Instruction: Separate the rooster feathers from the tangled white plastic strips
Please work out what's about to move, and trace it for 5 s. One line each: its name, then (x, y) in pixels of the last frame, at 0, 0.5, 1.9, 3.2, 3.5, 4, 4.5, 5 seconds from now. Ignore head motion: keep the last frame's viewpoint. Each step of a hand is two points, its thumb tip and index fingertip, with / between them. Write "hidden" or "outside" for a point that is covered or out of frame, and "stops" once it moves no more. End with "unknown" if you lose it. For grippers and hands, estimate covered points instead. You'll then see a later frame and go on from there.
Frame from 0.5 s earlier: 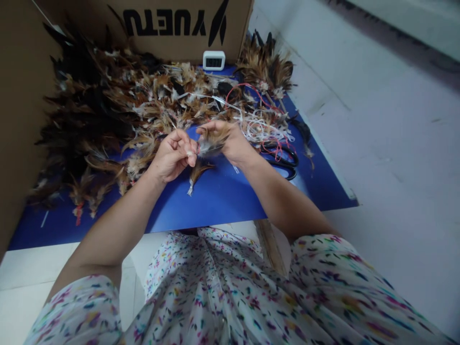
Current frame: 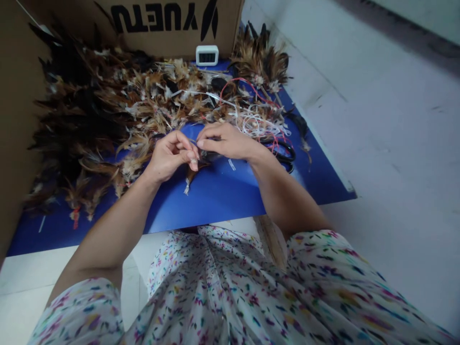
left hand: (198, 155)/(187, 151) (198, 154)/(186, 148) (202, 150)/(186, 146) (202, 149)/(190, 145) (203, 150)/(192, 147) (202, 151)/(194, 148) (202, 148)/(193, 147) (198, 145)/(185, 142)
right hand: (197, 144)/(200, 151) (197, 152)/(200, 150) (198, 148)/(191, 145) (196, 143)/(196, 132) (194, 145)/(195, 134) (196, 145)/(198, 136) (190, 142)/(192, 141) (196, 142)/(187, 141)

